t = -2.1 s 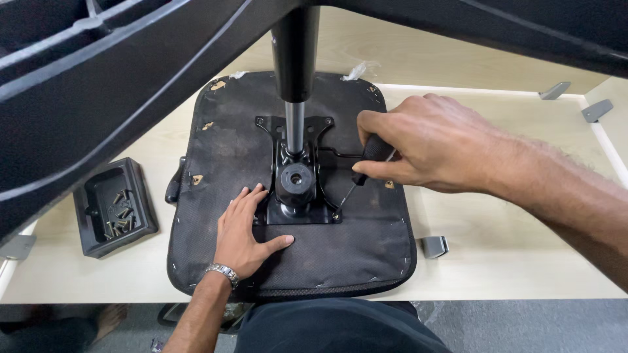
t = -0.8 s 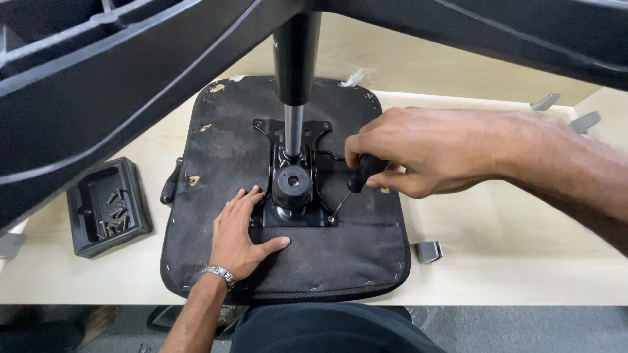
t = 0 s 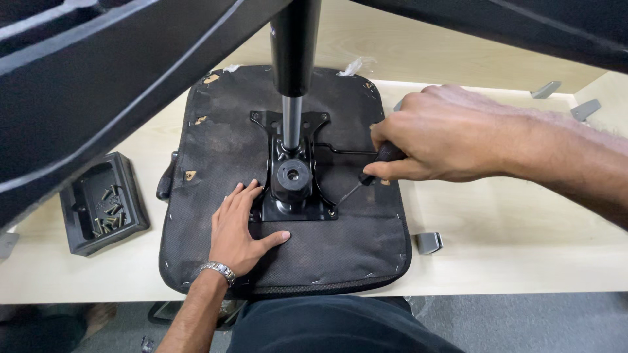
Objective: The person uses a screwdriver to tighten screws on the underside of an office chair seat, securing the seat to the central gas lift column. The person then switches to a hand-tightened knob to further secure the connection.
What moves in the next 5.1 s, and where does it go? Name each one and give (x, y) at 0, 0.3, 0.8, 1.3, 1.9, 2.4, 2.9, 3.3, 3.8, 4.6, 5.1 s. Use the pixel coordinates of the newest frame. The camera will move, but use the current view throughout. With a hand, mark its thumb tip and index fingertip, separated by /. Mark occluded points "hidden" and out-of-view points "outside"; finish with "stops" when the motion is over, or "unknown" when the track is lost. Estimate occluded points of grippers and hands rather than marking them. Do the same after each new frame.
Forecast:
black-handled screwdriver: (367, 176) (355, 175) (356, 177) (357, 184) (353, 179) (352, 182) (353, 176) (353, 181) (350, 177) (346, 176) (353, 178)
right hand: (369, 178)/(393, 153) (363, 177)/(372, 158) (364, 186)/(360, 161) (360, 184)/(386, 166) (362, 190)/(372, 170) (351, 188)/(370, 171) (348, 175)/(371, 160) (356, 189)/(360, 167) (348, 179)/(358, 159) (346, 187)/(361, 163) (358, 185)/(355, 166)

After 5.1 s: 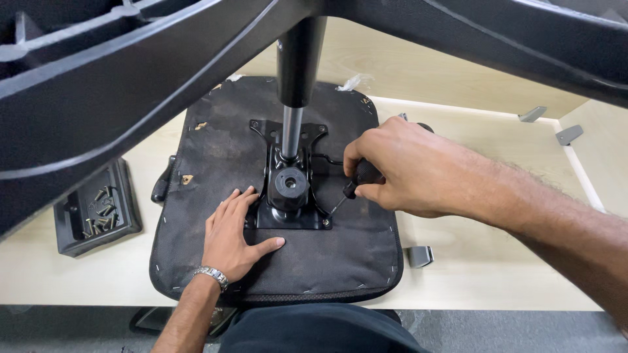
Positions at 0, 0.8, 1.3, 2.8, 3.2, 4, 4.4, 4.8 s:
right hand: (356, 195)/(353, 176) (369, 195)/(366, 176) (368, 193)/(364, 171) (345, 189)/(355, 156) (329, 189)/(345, 166) (344, 197)/(345, 170) (334, 190)/(342, 160) (363, 191)/(361, 166)

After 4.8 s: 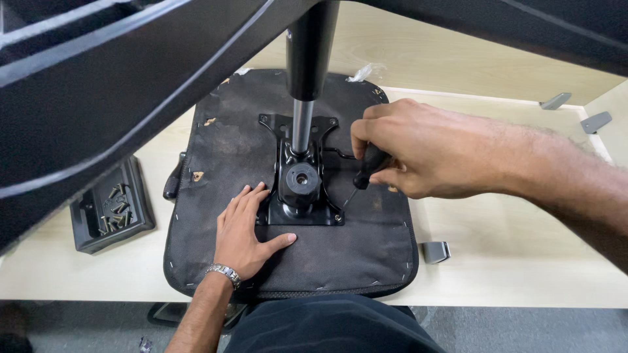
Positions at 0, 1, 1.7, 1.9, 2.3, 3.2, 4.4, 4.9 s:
black-handled screwdriver: (362, 179) (364, 182) (363, 184) (365, 183) (376, 176) (370, 182) (366, 200) (365, 190)
right hand: (375, 188)/(373, 161) (369, 189)/(395, 172) (367, 197)/(352, 156) (372, 195)/(377, 175) (383, 188)/(380, 165) (386, 191)/(395, 178) (379, 204)/(398, 193) (371, 194)/(389, 182)

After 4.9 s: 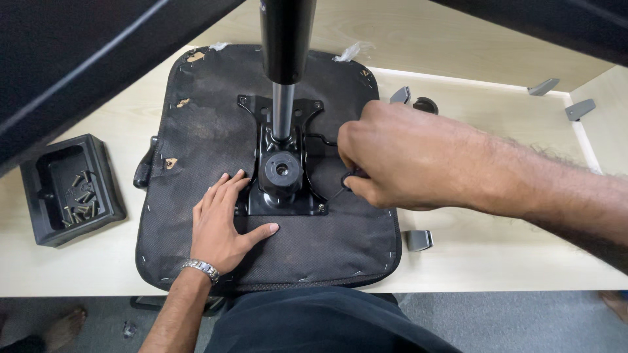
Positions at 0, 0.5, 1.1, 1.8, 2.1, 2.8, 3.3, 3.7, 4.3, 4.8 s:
black-handled screwdriver: (349, 181) (343, 173) (357, 163) (352, 187) (355, 179) (355, 180) (372, 172) (370, 184) (357, 190) (347, 192)
black star-shaped chair base: (221, 5) (221, 5) (221, 5) (221, 5) (221, 5) (221, 5) (221, 5) outside outside outside
left hand: (278, 231)/(245, 180) (278, 229)/(244, 179) (278, 229)/(244, 179) (278, 229)/(243, 180) (278, 229)/(243, 180) (277, 231)/(243, 181) (256, 154)/(222, 109) (168, 35)/(180, 47) (58, 43)/(133, 30) (133, 132)/(127, 141)
right hand: (355, 186)/(374, 173) (357, 177)/(371, 163) (360, 162)/(371, 147) (361, 199)/(384, 181) (364, 185)/(371, 175) (354, 177)/(374, 165) (376, 173)/(397, 168) (377, 184)/(393, 178) (364, 189)/(381, 183) (357, 196)/(374, 194)

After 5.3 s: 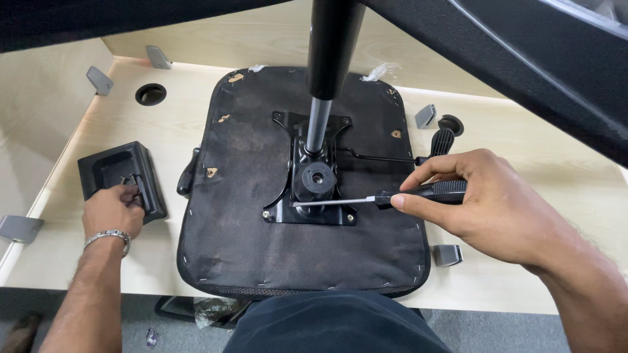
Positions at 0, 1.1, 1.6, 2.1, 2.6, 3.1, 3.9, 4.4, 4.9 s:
black-handled screwdriver: (387, 199) (383, 201) (397, 184) (382, 164) (386, 174) (420, 219) (403, 233) (406, 222) (405, 209)
brass-colored screw: hidden (145, 183) (256, 137) (332, 154) (331, 175) (372, 192) (354, 198) (363, 185) (364, 177)
left hand: (137, 200)/(134, 190) (147, 186)/(134, 177) (262, 143)/(244, 123) (330, 156)/(318, 140) (342, 194)/(318, 159) (268, 232)/(231, 189) (264, 222)/(261, 216) (272, 225)/(260, 210) (275, 226)/(262, 208)
right hand: (392, 202)/(405, 201) (393, 205)/(408, 205) (423, 186)/(430, 162) (335, 169)/(339, 165) (342, 176)/(338, 170) (374, 184)/(378, 188) (355, 200)/(356, 200) (367, 191)/(372, 186) (371, 189)/(383, 180)

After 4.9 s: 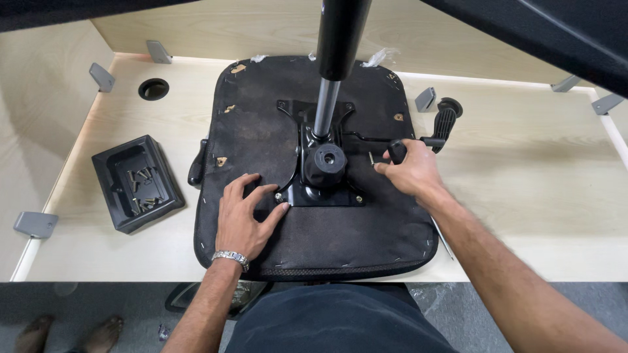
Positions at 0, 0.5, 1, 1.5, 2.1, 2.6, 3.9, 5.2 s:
black-handled screwdriver: (412, 186) (383, 168) (335, 148) (300, 128) (279, 129) (264, 137) (265, 137) (260, 133)
brass-colored screw: (278, 196) (281, 197) (280, 197) (280, 195) (280, 195) (276, 189) (277, 189) (270, 177)
left hand: (287, 207)/(274, 191) (281, 206)/(277, 197) (282, 205)/(275, 197) (281, 204)/(276, 197) (280, 203)/(277, 199) (281, 202)/(277, 198) (281, 202)/(277, 199) (270, 165)/(272, 161)
right hand: (378, 169)/(390, 160) (362, 142)/(371, 140) (324, 132)/(326, 122) (294, 89)/(297, 93) (263, 104)/(272, 104) (245, 120)/(257, 119) (247, 118)/(258, 117) (248, 100)/(228, 60)

